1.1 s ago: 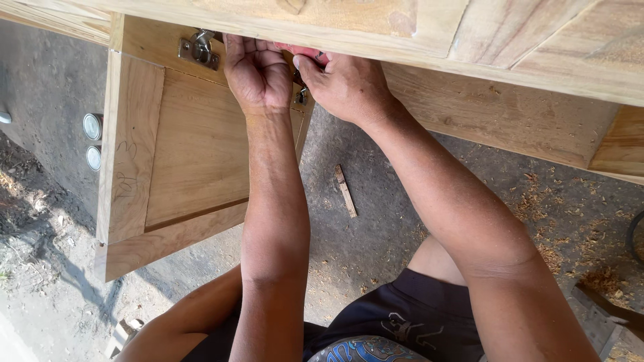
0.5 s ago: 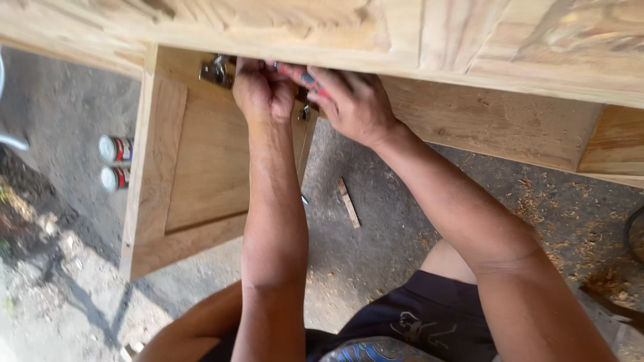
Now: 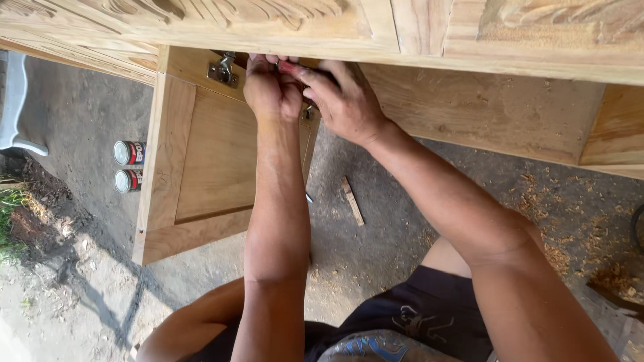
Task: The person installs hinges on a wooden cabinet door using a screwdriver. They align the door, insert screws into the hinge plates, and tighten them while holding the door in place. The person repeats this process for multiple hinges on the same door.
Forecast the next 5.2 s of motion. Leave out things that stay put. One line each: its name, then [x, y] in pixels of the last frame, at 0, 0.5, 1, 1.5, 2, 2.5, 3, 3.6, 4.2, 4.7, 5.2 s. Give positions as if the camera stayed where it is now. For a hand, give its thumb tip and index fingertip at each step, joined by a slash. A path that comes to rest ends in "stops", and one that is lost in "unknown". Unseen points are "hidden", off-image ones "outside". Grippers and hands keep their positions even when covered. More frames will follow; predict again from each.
red-handled screwdriver: [289, 67] [286, 73] [292, 66] [284, 64] [298, 65] [294, 64] [293, 65] [295, 65] [285, 72] [297, 58] [291, 44]
wooden panel cabinet door: [216, 156] [216, 156] [216, 156] [216, 156] [238, 154] stops
left hand: [257, 47]/[264, 45] [253, 47]/[259, 43] [261, 53]/[262, 40] [235, 77]/[226, 66] [179, 56]/[171, 59] [182, 55]/[176, 62] [182, 53]/[175, 57] [184, 55]/[176, 60] [205, 66]/[169, 60] [211, 67]/[172, 54] [195, 46]/[179, 35]
right hand: [300, 87]/[297, 67] [303, 72]/[305, 61] [303, 64]/[299, 43] [305, 64]/[305, 44] [302, 79]/[294, 63] [310, 58]/[305, 50] [300, 77]/[292, 46] [311, 66]/[302, 64] [301, 57]/[297, 50] [310, 52]/[306, 44] [303, 37]/[307, 25]

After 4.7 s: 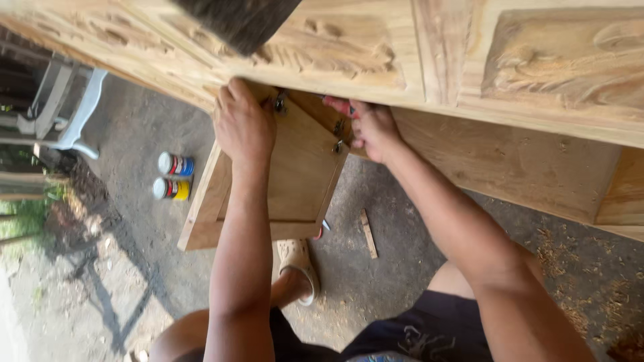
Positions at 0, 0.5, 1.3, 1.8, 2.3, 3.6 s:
red-handled screwdriver: [335, 104] [332, 92] hidden hidden [348, 93] [339, 101]
wooden panel cabinet door: [274, 173] [272, 175] [256, 175] [257, 184] [250, 184] [250, 184]
left hand: [265, 103]/[238, 90] [255, 86]/[244, 77] [264, 92]/[238, 73] [258, 78]/[237, 67] [331, 94]/[341, 98] [330, 90]/[338, 78]
right hand: [347, 100]/[344, 93] [343, 88]/[348, 79] [387, 113]/[389, 106] [368, 90]/[365, 86] [358, 100]/[355, 85] [344, 111]/[343, 97]

